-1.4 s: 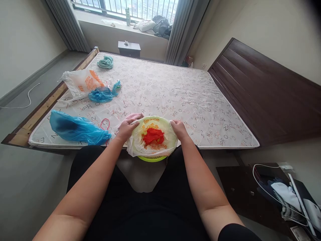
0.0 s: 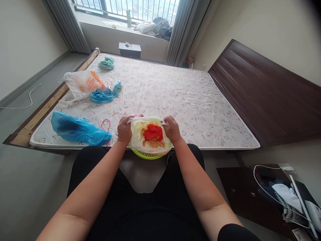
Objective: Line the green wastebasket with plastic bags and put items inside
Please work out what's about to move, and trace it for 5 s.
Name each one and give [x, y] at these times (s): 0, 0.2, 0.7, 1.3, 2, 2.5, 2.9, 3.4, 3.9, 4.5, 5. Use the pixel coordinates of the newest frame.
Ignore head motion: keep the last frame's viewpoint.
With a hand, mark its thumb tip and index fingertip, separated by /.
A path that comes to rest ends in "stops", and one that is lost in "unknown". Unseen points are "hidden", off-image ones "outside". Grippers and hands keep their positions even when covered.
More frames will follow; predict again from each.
white plastic bag with red cloth inside: [150, 136] [151, 136] [158, 128] [159, 129] [164, 128] [164, 128] [163, 128] [164, 137] [166, 136] [163, 124] [162, 128]
green plastic wastebasket: [150, 142] [151, 140] [164, 130] stops
left hand: [131, 119]/[134, 118] [132, 120]/[134, 117] [136, 124]/[134, 123] [127, 116]/[128, 117] [129, 120]/[129, 119] unknown
right hand: [164, 122]/[164, 124] [166, 121]/[167, 123] [179, 121]/[181, 120] [180, 124]/[180, 125] [208, 124]/[209, 127] [211, 119]/[208, 122] [178, 120]/[186, 104] [161, 122]/[158, 111] [173, 117]/[173, 108] [216, 123]/[201, 118] [178, 124]/[176, 113]

